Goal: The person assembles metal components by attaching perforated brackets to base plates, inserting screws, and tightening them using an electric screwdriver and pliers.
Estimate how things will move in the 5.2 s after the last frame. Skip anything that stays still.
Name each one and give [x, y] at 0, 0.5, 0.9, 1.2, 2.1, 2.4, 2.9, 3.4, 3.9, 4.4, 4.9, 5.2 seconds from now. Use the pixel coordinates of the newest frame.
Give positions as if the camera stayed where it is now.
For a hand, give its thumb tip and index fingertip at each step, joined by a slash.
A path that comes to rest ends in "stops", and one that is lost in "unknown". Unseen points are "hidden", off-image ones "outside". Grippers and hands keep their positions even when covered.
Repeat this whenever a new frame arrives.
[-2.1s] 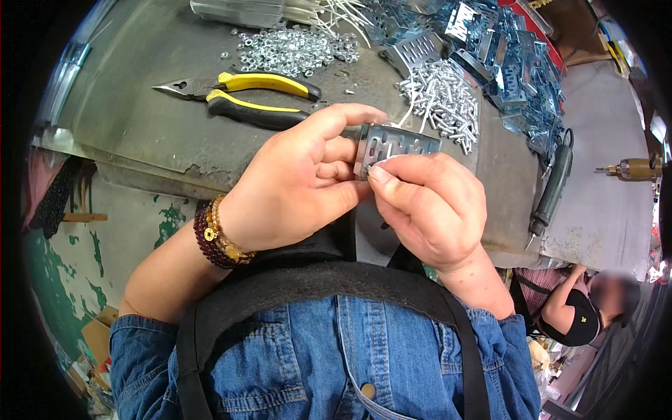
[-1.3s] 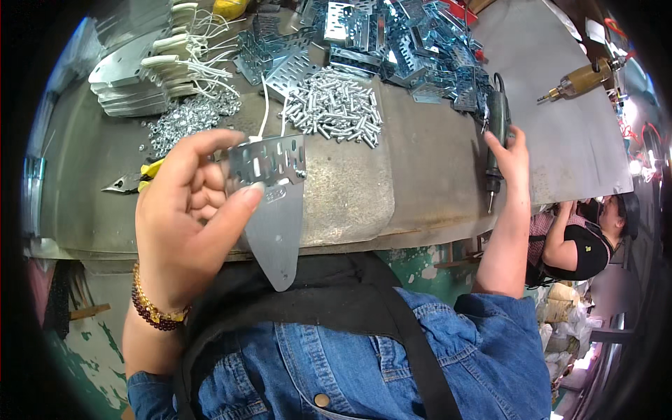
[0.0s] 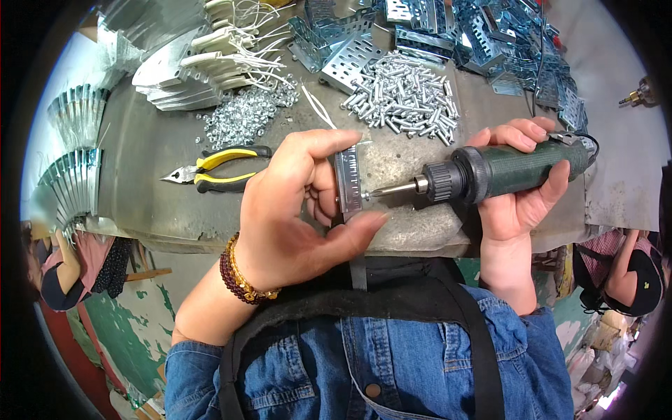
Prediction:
green electric screwdriver: [502, 170] [492, 179] [486, 179] [487, 177] [489, 180] [488, 178] [483, 177] [487, 173] [498, 177] [509, 180] [501, 189] [486, 176]
yellow and black pliers: [217, 170] [217, 170] [217, 170] [217, 170] [217, 170] [217, 170] [121, 199] [240, 136] [247, 131] [200, 151] [172, 184] [172, 184]
left hand: [374, 223]/[345, 136] [276, 142]/[256, 107] [199, 142]/[195, 138] [319, 199]/[318, 188] [338, 189]/[323, 198] [294, 196]/[278, 178] [49, 200]/[74, 194] [113, 95]/outside [329, 139]/outside [111, 139]/[127, 14] [330, 229]/[301, 118] [354, 235]/[321, 125]
right hand: [574, 177]/[556, 129] [572, 212]/[561, 135] [570, 201]/[553, 127] [568, 198]/[552, 128] [562, 204]/[551, 147] [563, 203]/[548, 130] [562, 199]/[543, 127] [559, 189]/[542, 121] [547, 189]/[538, 133] [546, 227]/[552, 136] [559, 246]/[575, 149] [535, 178]/[527, 138]

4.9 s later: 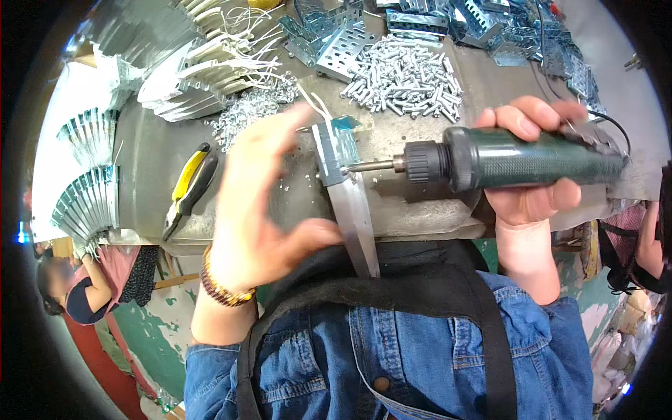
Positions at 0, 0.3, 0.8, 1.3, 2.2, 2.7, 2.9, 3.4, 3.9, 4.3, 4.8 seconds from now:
green electric screwdriver: [502, 159] [491, 151] [486, 147] [484, 141] [481, 143] [486, 140] [489, 138] [486, 138] stops
yellow and black pliers: [190, 187] [190, 187] [190, 187] [190, 187] [190, 187] [190, 187] [190, 187] [190, 187] [196, 181] [193, 152] [176, 152]
metal base plate with perforated bracket: [344, 187] [345, 181] [338, 183] [332, 181] [337, 176] stops
left hand: [338, 218]/[297, 113] [363, 222]/[319, 117] [360, 228]/[314, 120] [352, 226]/[310, 119] [254, 139]/[256, 129] [318, 175]/[312, 167] [323, 171]/[320, 161] [322, 176]/[323, 165] [202, 188]/[186, 180] [106, 109]/[167, 111] [174, 149]/[204, 96]
right hand: [576, 219]/[581, 111] [545, 149]/[533, 107] [535, 140]/[526, 102] [534, 133]/[524, 95] [529, 131]/[513, 91] [530, 128]/[514, 88] [533, 127]/[517, 86] [532, 127]/[521, 94] [528, 125]/[509, 85] [532, 124]/[515, 85] [529, 124]/[513, 89]

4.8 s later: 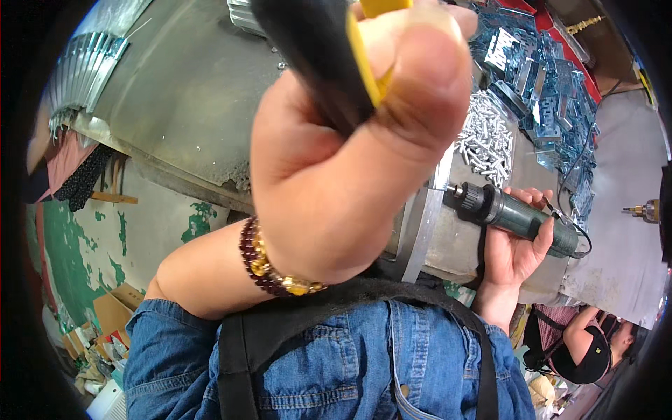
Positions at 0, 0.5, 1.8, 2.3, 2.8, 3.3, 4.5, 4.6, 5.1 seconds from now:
green electric screwdriver: [514, 215] [521, 222] [575, 209] [577, 210] stops
yellow and black pliers: [341, 58] [461, 70] [202, 89] stops
metal base plate with perforated bracket: [430, 199] [430, 199] [430, 199] [320, 118] [87, 59] [106, 59] hidden hidden hidden
metal base plate with white wires: hidden hidden hidden hidden hidden hidden [480, 92] [491, 106] [462, 139]
perforated metal bracket: hidden hidden [575, 173] [565, 182] [549, 182] [556, 193] [419, 214] [415, 213] [398, 208]
left hand: [403, 65]/[442, 46] [494, 119]/[505, 76] [301, 145]/[290, 90] [275, 158]/[303, 113] [91, 73]/[75, 69] [104, 90]/[90, 77] [462, 49]/[454, 69] [485, 66]/[468, 81] [428, 122]/[442, 80]
right hand: [553, 225]/[551, 194] [554, 233]/[554, 205] [587, 195]/[604, 189] [568, 204]/[574, 204] [564, 205]/[569, 188] [566, 215]/[572, 196] [452, 252]/[468, 235] unknown

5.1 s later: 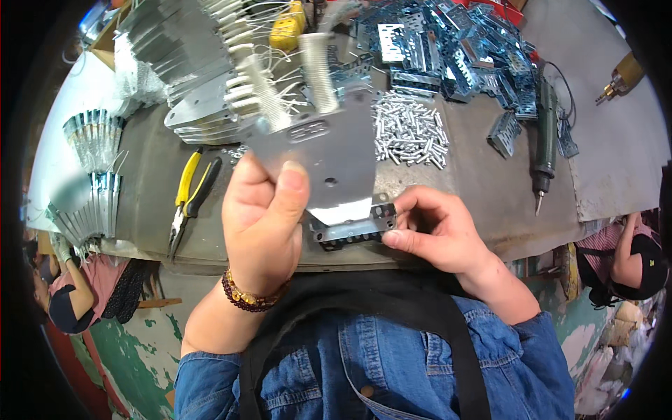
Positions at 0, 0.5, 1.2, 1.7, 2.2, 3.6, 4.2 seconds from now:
metal base plate with white wires: [323, 163] [351, 191] [340, 209] [349, 217] [349, 217] [341, 230] [337, 219]
perforated metal bracket: [353, 225] [351, 204] [336, 167] [351, 183] [356, 184] [351, 165] [346, 166]
small silver screw: hidden hidden hidden [388, 188] [381, 202] hidden hidden
left hand: [283, 173]/[292, 134] [362, 229]/[319, 142] [336, 186]/[304, 133] [351, 198]/[328, 152] [352, 200]/[328, 157] [314, 176]/[330, 154] [281, 163]/[327, 150]
right hand: [387, 241]/[392, 220] [404, 212]/[409, 187] [448, 168]/[449, 158] [390, 195]/[390, 181] [383, 208]/[382, 194] [327, 212]/[311, 202] [332, 199]/[333, 189]

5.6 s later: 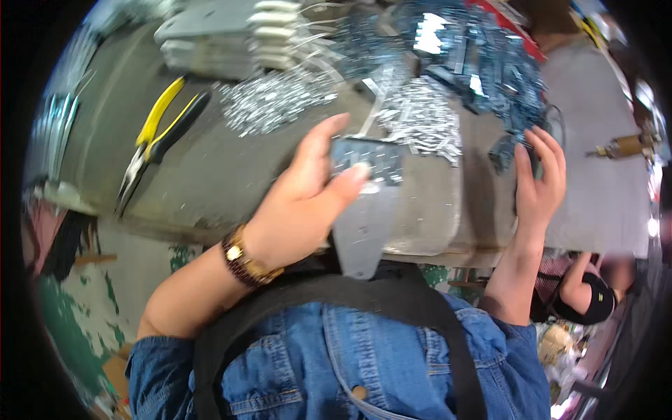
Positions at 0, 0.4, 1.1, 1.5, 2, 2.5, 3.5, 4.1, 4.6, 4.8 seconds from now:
green electric screwdriver: [533, 160] [538, 166] [510, 206] [496, 195] [501, 197] [498, 193] [491, 198] stops
metal base plate with white wires: [366, 199] [353, 213] [371, 218] [387, 221] [396, 221] [393, 214] stops
perforated metal bracket: [368, 163] [353, 174] [373, 177] [390, 179] [401, 178] [395, 179] [397, 177] [401, 172] stops
left hand: [372, 172]/[364, 129] [356, 193]/[338, 130] [376, 200]/[373, 147] [388, 199]/[391, 150] [400, 196]/[402, 147] [406, 208]/[405, 152] [414, 217]/[411, 146] [297, 99]/[294, 89] [378, 188]/[374, 179] [380, 189]/[376, 181]
right hand: [521, 149]/[532, 132] [541, 164]/[541, 159] [567, 214]/[557, 171] [550, 201]/[539, 163] [553, 208]/[542, 171] [550, 204]/[542, 168] [542, 213]/[535, 176] [540, 214]/[529, 169] stops

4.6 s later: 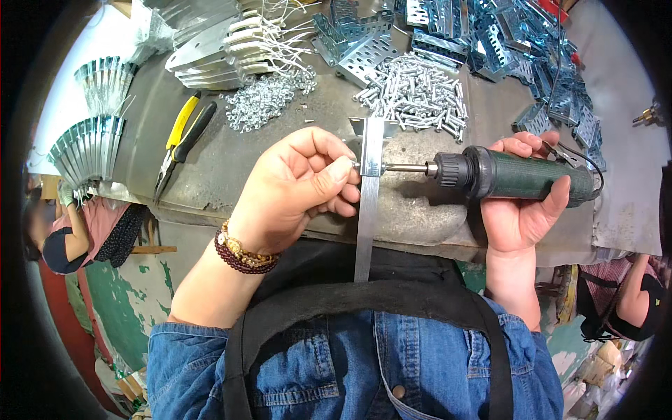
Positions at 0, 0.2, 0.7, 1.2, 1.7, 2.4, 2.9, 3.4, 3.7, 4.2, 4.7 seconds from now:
green electric screwdriver: [508, 175] [509, 176] [509, 182] [501, 172] [508, 168] [608, 239] [581, 280] [511, 196] [486, 174] [477, 176] [483, 180]
metal base plate with white wires: [369, 189] [369, 189] [369, 189] [369, 189] [371, 186] [429, 205] [386, 204] [337, 204] [334, 205] [334, 209] [360, 207]
perforated metal bracket: [372, 146] [372, 146] [372, 146] [372, 146] [367, 149] [440, 171] [400, 168] [333, 174] [330, 177] [332, 183] [364, 184]
left hand: [344, 165]/[346, 158] [348, 167]/[349, 159] [341, 187]/[334, 177] [347, 164]/[330, 173] [358, 159]/[341, 173] [420, 247]/[452, 141] [393, 212]/[393, 141] [333, 225]/[307, 139] [331, 227]/[314, 139] [325, 232]/[310, 134] [303, 88]/[302, 82]
right hand: [575, 193]/[556, 137] [578, 192]/[556, 143] [583, 199]/[565, 156] [569, 182]/[552, 145] [572, 169]/[554, 142] [621, 266]/[616, 218] [542, 302]/[557, 277] [564, 191]/[550, 162] [534, 167]/[524, 129] [524, 177]/[519, 142] [533, 179]/[518, 133]

